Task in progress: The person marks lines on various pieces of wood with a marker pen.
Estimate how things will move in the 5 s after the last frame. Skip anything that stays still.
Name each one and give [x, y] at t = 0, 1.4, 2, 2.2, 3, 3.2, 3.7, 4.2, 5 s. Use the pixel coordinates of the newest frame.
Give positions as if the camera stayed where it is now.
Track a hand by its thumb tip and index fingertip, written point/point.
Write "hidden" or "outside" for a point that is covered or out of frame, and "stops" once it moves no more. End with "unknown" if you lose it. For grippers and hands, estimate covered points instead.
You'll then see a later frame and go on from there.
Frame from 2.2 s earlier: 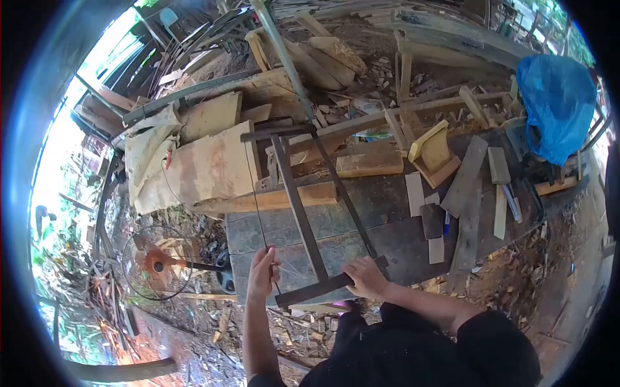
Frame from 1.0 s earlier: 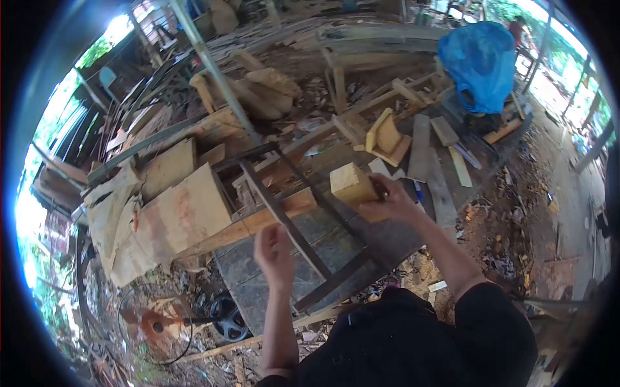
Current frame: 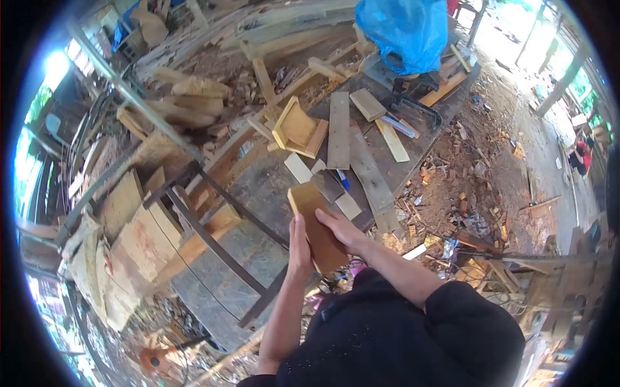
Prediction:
thick light-brown wooden block: [318, 228] [354, 292] [350, 285] [346, 269] [336, 256] [336, 261] [377, 265] [396, 251] [348, 270]
dark grey sanding block: [327, 186] [327, 186] [327, 186] [327, 186] [343, 208] [347, 214] hidden hidden [412, 256]
left hand: [295, 216]/[305, 209] [348, 289]/[357, 281] [340, 279]/[352, 272] [336, 265]/[346, 261] [326, 251]/[331, 245] [325, 255]/[332, 248] [371, 268]/[385, 269] [393, 235]/[410, 237] [332, 257]/[352, 253]
right hand: [317, 209]/[308, 215] [352, 275]/[358, 254] [352, 271]/[347, 259] [348, 222]/[351, 222] [331, 200]/[341, 177] [351, 224]/[355, 205] [373, 304]/[377, 291] [413, 263]/[422, 243] [414, 262]/[411, 251]

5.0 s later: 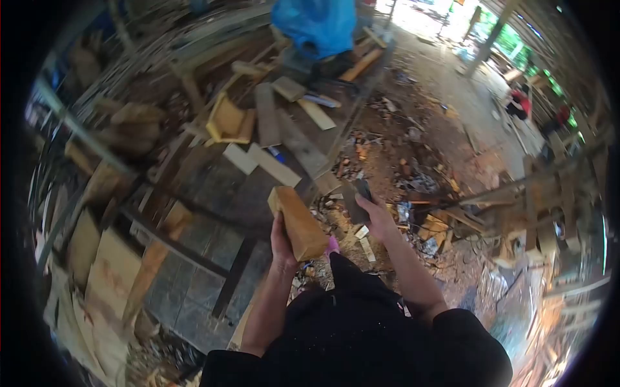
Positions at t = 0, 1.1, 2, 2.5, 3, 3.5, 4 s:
wooden frame saw: [172, 247] [172, 247] [215, 168] [233, 139] [243, 146] [238, 142] [238, 142]
thick light-brown wooden block: [298, 223] [179, 311] [268, 113] [301, 85] [306, 106] [268, 175] [235, 239]
dark grey sanding block: [356, 199] [234, 255] hidden hidden [335, 172] [361, 206] [295, 241]
left hand: [279, 213]/[297, 206] [163, 314]/[171, 296] [248, 101]/[256, 107] [290, 80]/[293, 82] [299, 100]/[304, 103] [247, 167]/[266, 162] [217, 247]/[217, 242]
right hand: [357, 198]/[353, 192] [227, 263]/[226, 252] [309, 174]/[293, 176] [324, 152]/[308, 153] [339, 155]/[336, 155] [361, 198]/[361, 193] [286, 245]/[288, 235]

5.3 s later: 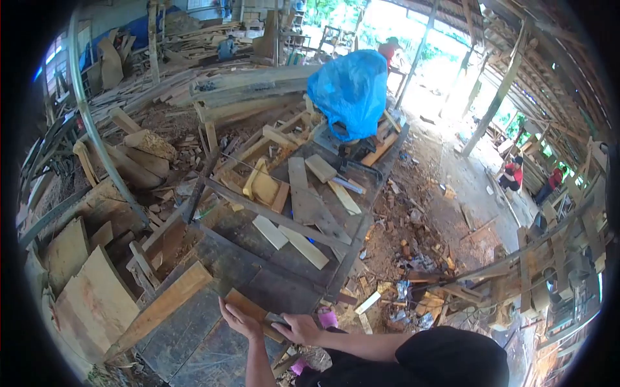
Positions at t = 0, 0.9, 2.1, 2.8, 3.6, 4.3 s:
thick light-brown wooden block: [255, 313] [250, 312] [257, 315] [258, 316] [255, 317] [247, 336]
dark grey sanding block: [278, 322] [250, 304] [307, 327] [355, 317] [351, 312] [327, 316]
left hand: [227, 306]/[221, 298] [229, 303]/[223, 296] [234, 300]/[217, 299] [233, 304]/[216, 299] [269, 320]/[236, 320] [272, 339]/[242, 349]
right hand: [272, 323]/[277, 315] [249, 309]/[257, 307] [304, 330]/[313, 326] [352, 320]/[356, 309] [347, 318]/[344, 312] [325, 326]/[323, 319]

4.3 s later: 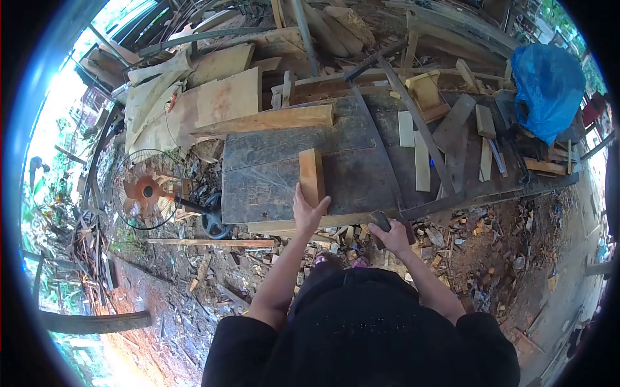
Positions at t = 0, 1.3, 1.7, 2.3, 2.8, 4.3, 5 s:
thick light-brown wooden block: [312, 179] [315, 183] [331, 181] [323, 170] [326, 170] [324, 181] [330, 181]
dark grey sanding block: [381, 224] [364, 199] [365, 198] [335, 168] [334, 155] [330, 153] [335, 132]
left hand: [325, 197]/[298, 184] [322, 181]/[300, 158] [328, 177]/[321, 159] [338, 200]/[313, 172] [341, 199]/[314, 171] [336, 206]/[312, 186] [340, 210]/[313, 189]
right hand: [370, 227]/[376, 225] [353, 197]/[370, 198] [353, 195]/[371, 192] [323, 169]/[346, 163] [320, 156]/[348, 147] [317, 156]/[329, 139] [320, 137]/[332, 121]

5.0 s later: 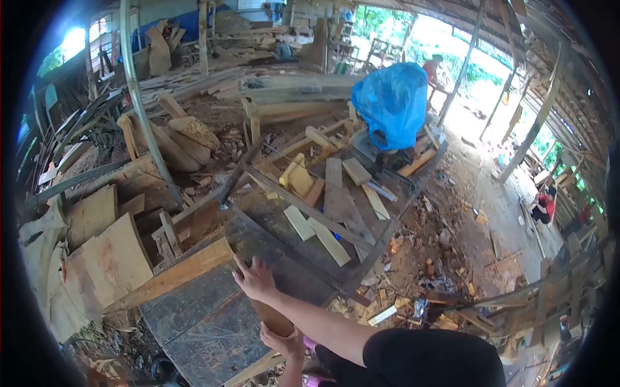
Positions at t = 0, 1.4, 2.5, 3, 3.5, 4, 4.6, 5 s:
thick light-brown wooden block: [270, 308] [268, 307] [265, 307] [265, 308] [265, 308] [265, 308] [246, 298] [251, 296]
dark grey sanding block: [246, 263] [244, 258] [245, 241] [264, 290] [280, 268] [283, 280] [304, 306] [307, 313]
left hand: [296, 324]/[262, 323] [295, 323]/[262, 321] [292, 331]/[259, 323] [283, 334]/[249, 321] [279, 332]/[249, 319] [272, 329]/[247, 314] [260, 309]/[231, 303] [278, 316]/[233, 303]
right hand: [236, 275]/[238, 254] [232, 268]/[235, 250] [240, 253]/[235, 235] [263, 316]/[247, 306] [275, 281]/[265, 264] [276, 287]/[276, 273] [298, 313]/[306, 307] [301, 322]/[306, 315]

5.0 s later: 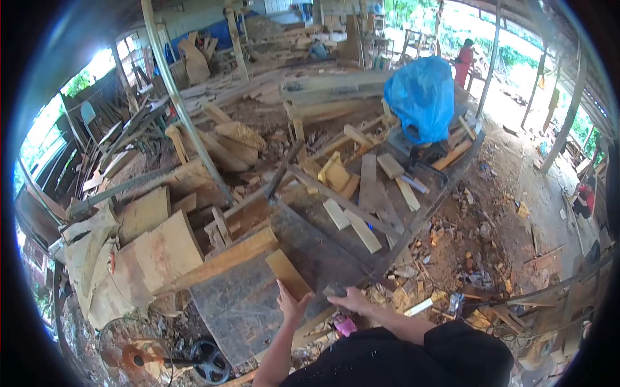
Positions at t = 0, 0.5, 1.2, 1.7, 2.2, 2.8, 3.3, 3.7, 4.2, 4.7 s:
dark grey sanding block: [335, 292] [335, 289] [347, 293] [343, 297] [344, 296] [341, 274] [283, 241] [305, 264] [350, 296] [387, 250]
left hand: [310, 294]/[273, 282] [310, 300]/[290, 288] [305, 303]/[293, 290] [307, 302]/[298, 294] [319, 303]/[303, 294] [296, 287]/[294, 286] [304, 282]/[293, 278] [304, 283]/[291, 282] [289, 269]/[297, 249] [301, 283]/[278, 268]
right hand: [329, 299]/[335, 294] [327, 294]/[334, 291] [340, 300]/[345, 297] [336, 303]/[339, 303] [338, 303]/[342, 304] [331, 278]/[341, 268] [276, 244]/[288, 238] [298, 268]/[312, 258] [344, 302]/[356, 288] [376, 253]/[388, 244]

